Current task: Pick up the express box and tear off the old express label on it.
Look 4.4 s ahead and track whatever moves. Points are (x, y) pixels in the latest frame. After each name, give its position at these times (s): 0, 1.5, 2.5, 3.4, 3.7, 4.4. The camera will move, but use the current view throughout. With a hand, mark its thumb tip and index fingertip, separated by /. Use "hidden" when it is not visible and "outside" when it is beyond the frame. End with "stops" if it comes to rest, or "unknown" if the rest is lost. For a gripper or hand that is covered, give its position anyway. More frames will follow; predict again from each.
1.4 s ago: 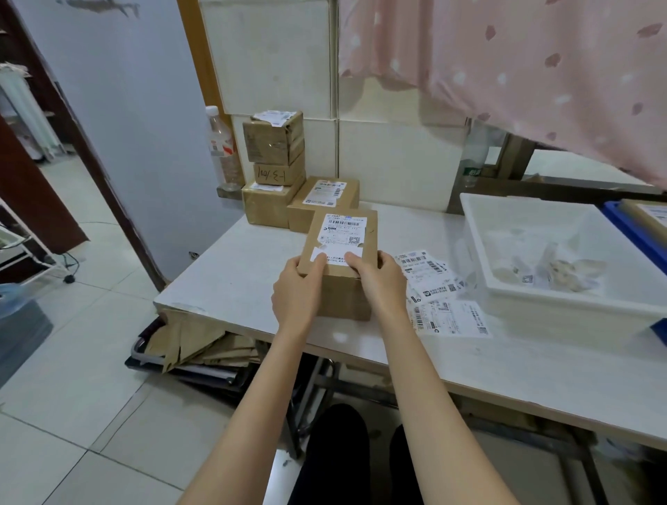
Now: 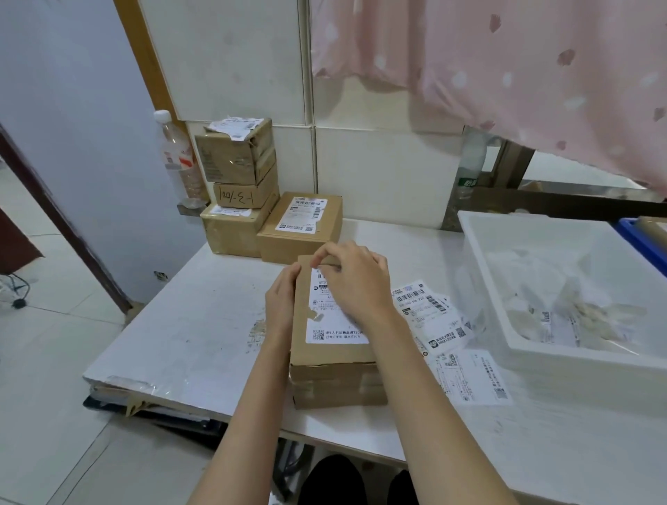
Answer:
right hand: (323, 260)/(311, 262) (331, 263)/(315, 267) (322, 260)/(318, 263) (338, 266)/(330, 276) (340, 269)/(333, 264) (333, 275)/(313, 265)

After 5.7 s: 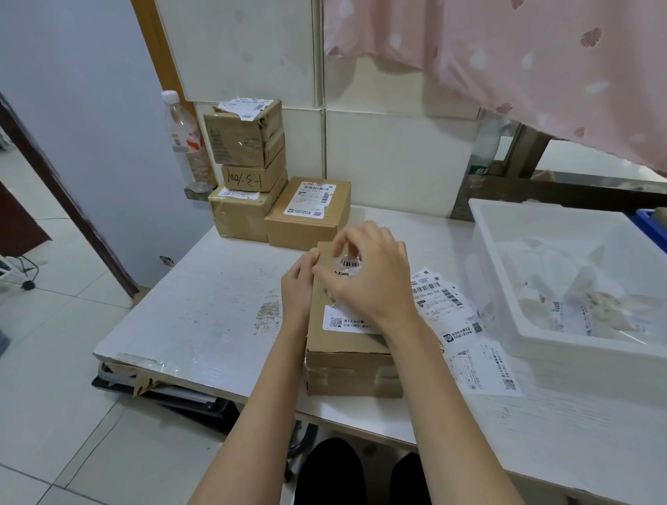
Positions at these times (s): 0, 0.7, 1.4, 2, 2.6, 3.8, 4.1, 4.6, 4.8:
left hand: (318, 251)/(331, 266) (319, 250)/(323, 273) (316, 250)/(320, 276) (316, 250)/(323, 274) (316, 251)/(321, 275) (316, 250)/(323, 272) (316, 252)/(327, 268) stops
right hand: (318, 260)/(330, 257) (349, 281)/(346, 281) (378, 256)/(369, 253) (370, 252)/(365, 253) (393, 257)/(381, 240) (386, 260)/(382, 260) (380, 260)/(373, 261) (382, 262)/(368, 241) (374, 259)/(367, 238)

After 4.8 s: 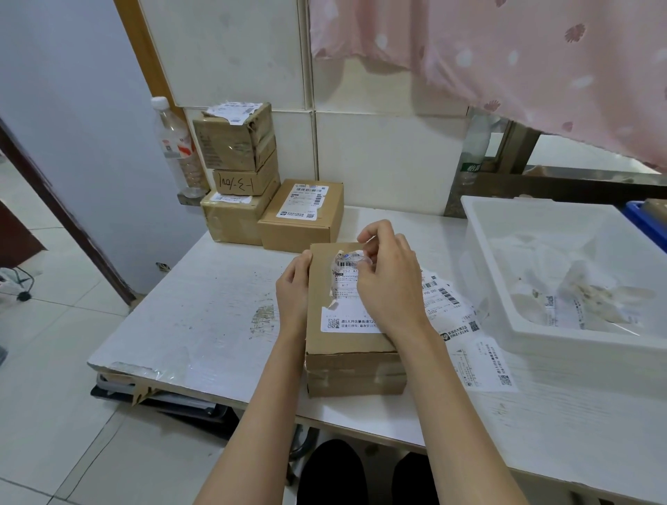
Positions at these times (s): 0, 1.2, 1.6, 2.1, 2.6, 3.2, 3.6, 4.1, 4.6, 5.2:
left hand: (310, 252)/(321, 272) (306, 252)/(316, 256) (309, 255)/(321, 269) (308, 256)/(323, 264) (308, 253)/(322, 263) (308, 254)/(321, 270) (309, 253)/(323, 267) (308, 254)/(323, 266) (309, 254)/(319, 273) (310, 255)/(320, 272)
right hand: (367, 259)/(359, 238) (364, 243)/(374, 240) (367, 257)/(368, 232) (353, 269)/(335, 270) (364, 261)/(338, 247) (360, 270)/(366, 292) (356, 259)/(373, 290) (332, 255)/(354, 305) (330, 296)/(339, 309) (334, 272)/(354, 300)

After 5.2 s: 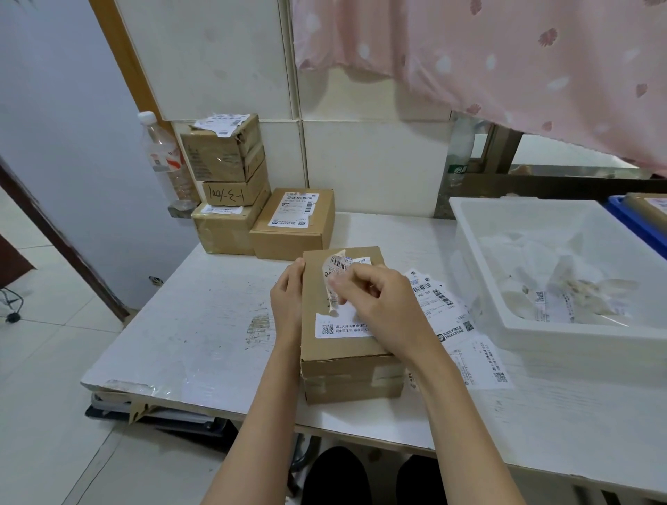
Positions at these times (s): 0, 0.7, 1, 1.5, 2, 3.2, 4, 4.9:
right hand: (327, 277)/(348, 304) (316, 331)/(318, 327) (321, 330)/(319, 329) (318, 329)/(315, 329) (312, 330)/(321, 332) (333, 294)/(337, 307) (327, 329)/(341, 297) (363, 315)/(364, 315)

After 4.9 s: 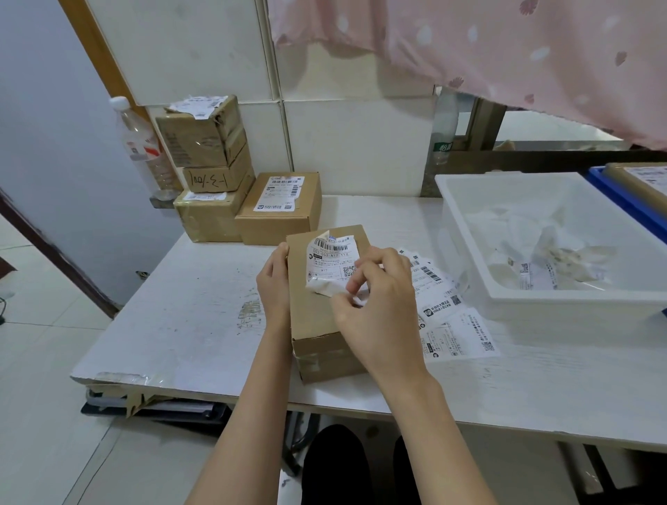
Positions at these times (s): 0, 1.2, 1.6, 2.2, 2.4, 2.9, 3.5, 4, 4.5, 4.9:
right hand: (352, 293)/(353, 294) (366, 279)/(356, 276) (367, 275)/(347, 258) (359, 257)/(353, 236) (358, 250)/(349, 234) (358, 253)/(355, 242) (354, 252)/(340, 253) (351, 259)/(353, 226) (357, 260)/(358, 265) (355, 262)/(354, 261)

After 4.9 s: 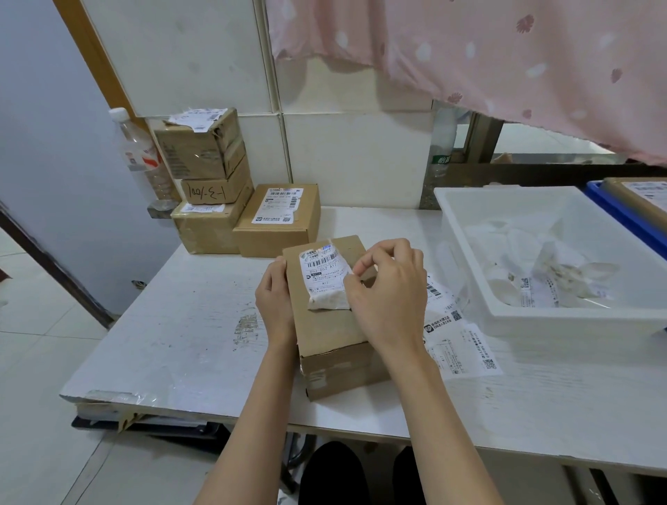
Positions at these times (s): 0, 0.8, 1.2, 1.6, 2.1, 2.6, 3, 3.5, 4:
brown cardboard express box: (337, 317) (338, 316) (337, 317) (337, 317) (336, 317) (337, 316) (338, 317) (332, 316) (323, 314)
old white express label: (327, 277) (332, 277) (328, 277) (326, 277) (328, 269) (327, 273) (352, 260) (347, 256) (587, 175)
left hand: (282, 261)/(295, 278) (282, 260)/(296, 276) (282, 260)/(297, 276) (282, 260)/(296, 276) (283, 261)/(295, 277) (282, 260)/(291, 281) (281, 258)/(296, 278) (287, 255)/(295, 263) (463, 218)/(469, 223)
right hand: (354, 278)/(354, 277) (375, 257)/(367, 254) (353, 276)/(354, 248) (345, 268)/(346, 259) (339, 278)/(340, 276) (320, 295)/(327, 281) (349, 259)/(359, 260) (343, 255)/(350, 271) (603, 169)/(581, 188)

